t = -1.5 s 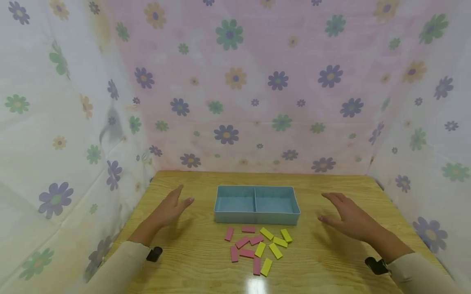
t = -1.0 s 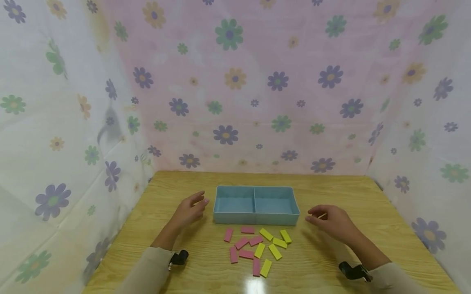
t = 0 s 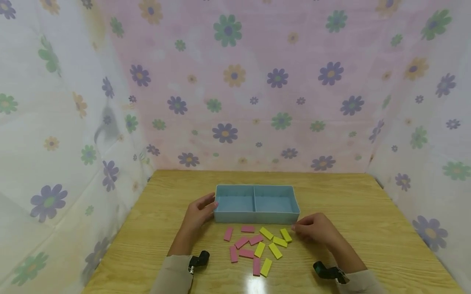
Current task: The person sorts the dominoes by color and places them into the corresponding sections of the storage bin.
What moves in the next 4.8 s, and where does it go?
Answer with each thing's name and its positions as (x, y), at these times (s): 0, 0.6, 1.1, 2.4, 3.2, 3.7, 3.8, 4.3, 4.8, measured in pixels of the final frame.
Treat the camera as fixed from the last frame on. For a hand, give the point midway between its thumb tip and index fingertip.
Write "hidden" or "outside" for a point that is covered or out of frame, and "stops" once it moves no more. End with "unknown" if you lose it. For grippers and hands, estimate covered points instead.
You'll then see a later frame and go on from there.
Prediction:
yellow domino: (286, 235) (285, 235) (285, 234) (280, 230) (262, 207) (251, 197) (249, 196) (239, 192) (232, 192)
right hand: (297, 230) (289, 235) (289, 236) (286, 228) (268, 205) (257, 195) (255, 194) (245, 190) (236, 190)

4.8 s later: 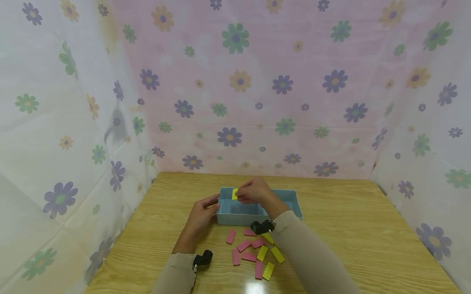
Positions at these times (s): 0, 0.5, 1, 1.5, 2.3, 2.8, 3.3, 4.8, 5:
yellow domino: (235, 194) (233, 197) (230, 199) (228, 201) (228, 207) (227, 207) (223, 207) stops
right hand: (240, 193) (237, 195) (235, 199) (232, 201) (234, 200) (233, 195) (230, 192) (241, 187) (247, 189)

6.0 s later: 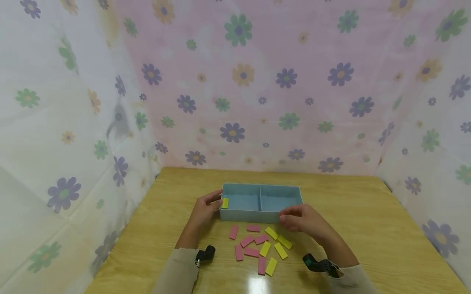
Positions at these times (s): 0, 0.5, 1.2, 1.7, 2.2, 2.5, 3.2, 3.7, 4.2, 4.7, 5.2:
yellow domino: (285, 242) (285, 242) (284, 242) (284, 241) (287, 241) (288, 240) (289, 240) (289, 236) (286, 226) (279, 212) (269, 199)
right hand: (285, 216) (291, 230) (289, 239) (288, 242) (290, 241) (292, 241) (293, 240) (293, 234) (291, 225) (284, 209) (275, 196)

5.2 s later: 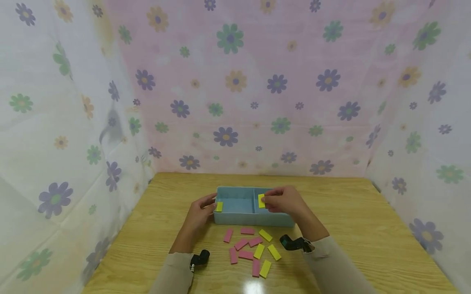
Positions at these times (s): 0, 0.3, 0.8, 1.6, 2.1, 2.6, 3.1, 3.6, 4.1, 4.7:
yellow domino: (262, 201) (254, 196) (246, 192) (233, 192) (231, 197) (230, 201) (229, 202) (230, 208) (229, 208) (226, 207)
right hand: (268, 197) (259, 194) (251, 189) (238, 191) (235, 195) (234, 200) (233, 200) (235, 198) (232, 193) (232, 192)

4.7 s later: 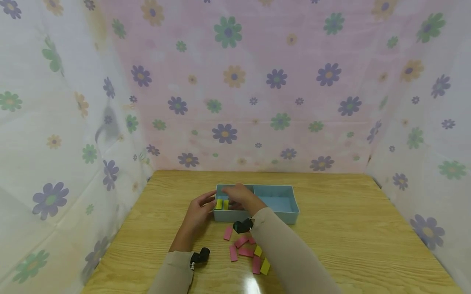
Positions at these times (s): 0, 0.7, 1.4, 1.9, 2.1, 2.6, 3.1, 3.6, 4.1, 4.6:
right hand: (232, 189) (230, 189) (230, 189) (231, 186) (233, 187) (247, 195) (264, 206) (272, 217) (276, 228) (281, 232)

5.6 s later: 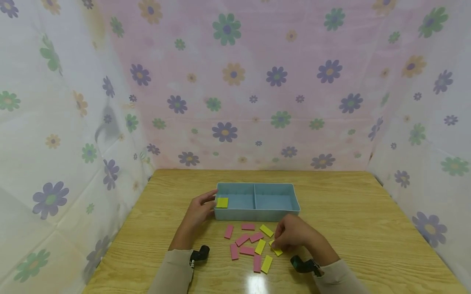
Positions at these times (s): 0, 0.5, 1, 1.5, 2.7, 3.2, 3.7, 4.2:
yellow domino: (276, 248) (280, 244) (281, 242) (282, 241) (283, 234) (277, 221) (271, 205) (264, 197)
right hand: (279, 246) (283, 244) (285, 242) (285, 241) (287, 231) (281, 219) (276, 202) (268, 194)

